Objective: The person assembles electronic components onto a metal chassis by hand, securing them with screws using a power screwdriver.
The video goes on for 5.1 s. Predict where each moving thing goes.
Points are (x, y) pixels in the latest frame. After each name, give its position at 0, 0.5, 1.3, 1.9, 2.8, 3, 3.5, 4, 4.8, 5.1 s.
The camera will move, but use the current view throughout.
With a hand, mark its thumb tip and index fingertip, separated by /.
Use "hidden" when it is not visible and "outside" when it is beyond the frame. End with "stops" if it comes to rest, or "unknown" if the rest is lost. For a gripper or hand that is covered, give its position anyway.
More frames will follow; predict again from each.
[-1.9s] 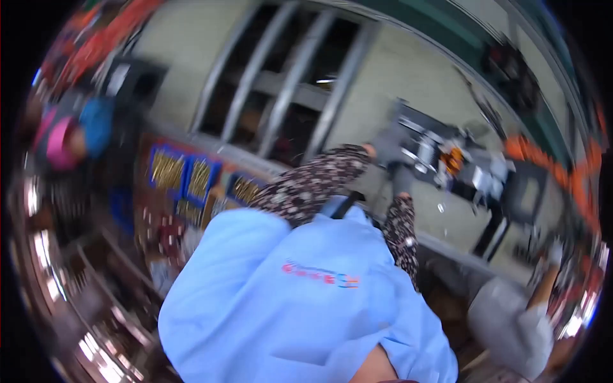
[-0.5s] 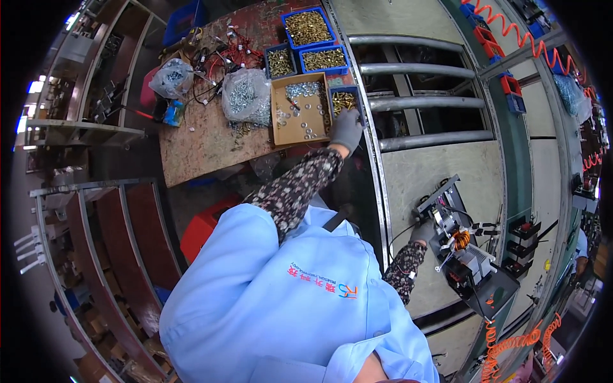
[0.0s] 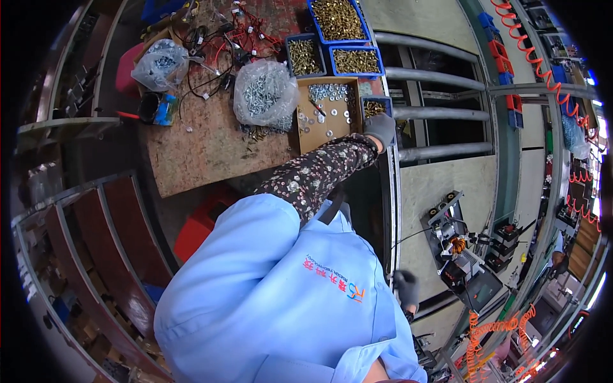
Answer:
brass bolt: hidden hidden (263, 143) (270, 145) hidden hidden (438, 232) (437, 234) (436, 238) hidden
left hand: (383, 125)/(382, 125) (340, 104)/(340, 103) (253, 145)/(258, 136) (264, 149)/(272, 143) (442, 220)/(443, 217) (441, 228)/(443, 225) (436, 231)/(438, 228) (435, 233)/(438, 230) (434, 238)/(437, 235) (432, 237)/(432, 234)
right hand: (395, 272)/(393, 272) (345, 114)/(346, 112) (324, 106)/(323, 101) (312, 103)/(314, 103) (435, 260)/(442, 261) (428, 253)/(435, 252) (436, 247)/(441, 245) (434, 245)/(436, 243) (430, 246)/(430, 246) (427, 247)/(429, 245)

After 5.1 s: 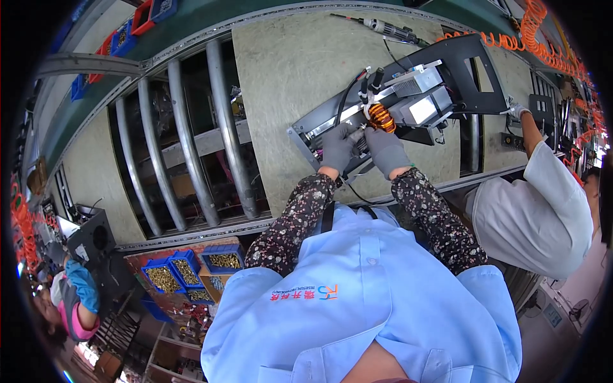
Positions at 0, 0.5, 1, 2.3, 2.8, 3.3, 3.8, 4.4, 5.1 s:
black metal chassis with copper coil: (402, 105) (404, 107) (410, 105) (413, 104) (411, 105) (411, 115) (413, 116) (382, 170) (306, 325)
left hand: (359, 133)/(356, 130) (368, 127)/(354, 134) (365, 123)/(350, 129) (372, 122)/(355, 128) (372, 123)/(357, 128) (371, 124)/(356, 130) (373, 118)/(357, 125) (380, 121)/(362, 117) (278, 275)/(279, 270)
right hand: (374, 141)/(373, 136) (370, 144)/(372, 138) (367, 115)/(370, 109) (359, 111)/(355, 104) (355, 106)/(355, 103) (367, 106)/(355, 100) (369, 106)/(357, 98) (345, 56)/(343, 56) (237, 218)/(230, 213)

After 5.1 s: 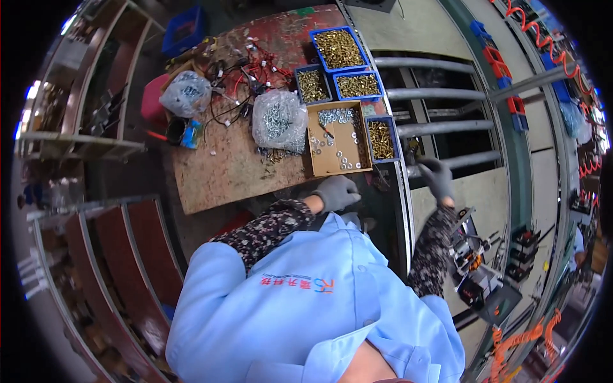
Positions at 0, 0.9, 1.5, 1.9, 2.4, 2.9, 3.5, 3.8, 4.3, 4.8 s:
brass bolt: hidden hidden hidden hidden hidden (368, 99) (295, 124) (277, 170) (213, 193) (217, 198)
red wire harness with white connectors: hidden hidden hidden (261, 58) (265, 57) (233, 36) (287, 163) (286, 185) (228, 201) (234, 202)
left hand: (356, 198)/(352, 198) (319, 145)/(318, 149) (275, 79)/(277, 80) (267, 83)/(267, 84) (270, 35)/(272, 34) (212, 2)/outside (285, 140)/(290, 130) (269, 173)/(273, 171) (204, 200)/(208, 197) (211, 207)/(213, 204)
right hand: (421, 165)/(420, 159) (383, 131)/(387, 132) (385, 150)/(388, 146) (380, 136)/(382, 133) (381, 145)/(381, 140) (373, 114)/(373, 103) (298, 134)/(303, 121) (329, 150)/(328, 144) (341, 152)/(342, 149) (343, 123)/(344, 121)

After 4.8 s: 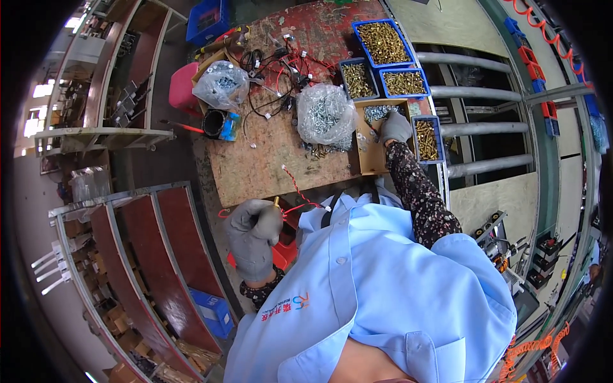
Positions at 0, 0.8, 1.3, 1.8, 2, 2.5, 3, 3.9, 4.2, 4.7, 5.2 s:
brass bolt: (277, 202) (425, 243) (482, 261) hidden hidden hidden hidden hidden hidden hidden hidden
red wire harness with white connectors: (295, 206) (459, 240) (495, 246) (488, 234) (488, 234) (468, 257) (468, 247) (467, 227) stops
left hand: (271, 212)/(271, 207) (418, 249)/(417, 241) (479, 262)/(481, 256) (474, 255)/(477, 252) stops
right hand: (388, 118)/(389, 116) (448, 220)/(450, 216) (464, 239)/(466, 234) (458, 233)/(462, 230) (461, 237)/(465, 232) (456, 230)/(460, 227) (465, 246)/(466, 241) (482, 255)/(482, 249) (482, 257)/(482, 252) (480, 250)/(482, 247) (482, 250)/(483, 251)

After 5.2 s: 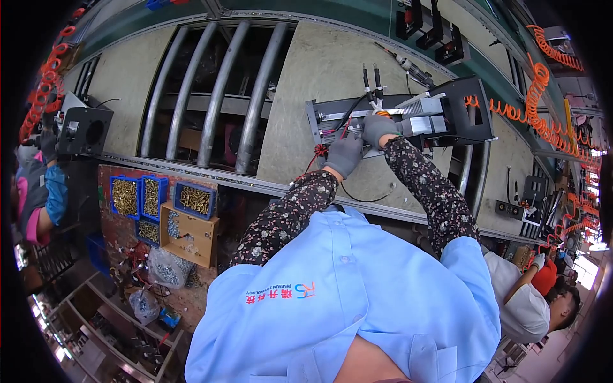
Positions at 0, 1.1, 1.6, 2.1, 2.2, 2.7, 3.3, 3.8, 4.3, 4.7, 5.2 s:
power screwdriver: (414, 71) (414, 71) (408, 70) (409, 59) (407, 43) (438, 132) (355, 207) (358, 206) (357, 207) (359, 203) (362, 202)
red wire harness with white connectors: (321, 151) (315, 156) (306, 165) (305, 160) (301, 160) (309, 145) (329, 167) stops
left hand: (360, 149)/(359, 144) (358, 156)/(355, 147) (353, 164)/(349, 156) (350, 162)/(346, 155) (347, 160)/(342, 154) (354, 150)/(353, 140) (352, 144)/(354, 135) (347, 141)/(352, 138) unknown
right hand: (362, 133)/(367, 129) (358, 132)/(362, 131) (411, 69)/(413, 67) (411, 61)/(416, 60) (411, 50)/(414, 48) (446, 143)/(438, 129) (342, 217)/(351, 209) (345, 216)/(354, 210) (349, 217)/(350, 206) (349, 214)/(360, 200) (352, 215)/(359, 201)

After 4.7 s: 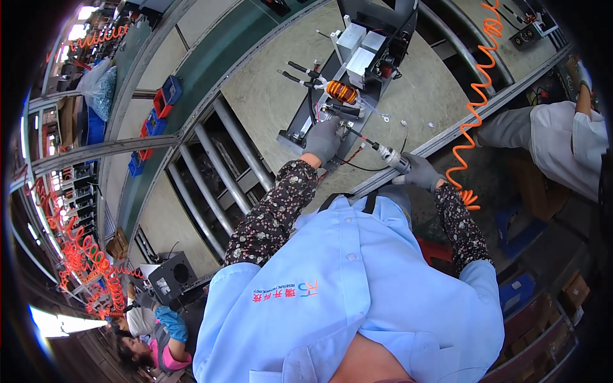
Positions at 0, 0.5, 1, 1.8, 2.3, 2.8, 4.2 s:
power screwdriver: (397, 162) (398, 159) (394, 161) (398, 165) (399, 177) (402, 163) (390, 164)
red wire harness with white connectors: (351, 156) (351, 158) (351, 157) (313, 149) stops
small silver wrench: outside outside outside outside hidden hidden (338, 126)
left hand: (337, 129)/(337, 123) (341, 129)/(338, 123) (339, 131)/(338, 121) (259, 45)/(254, 41) outside outside (322, 133)/(323, 130)
right hand: (395, 181)/(397, 158) (398, 179)/(397, 161) (395, 181)/(395, 169) (399, 184)/(395, 170) (401, 193)/(398, 183) (397, 190)/(397, 173) (386, 184)/(394, 168)

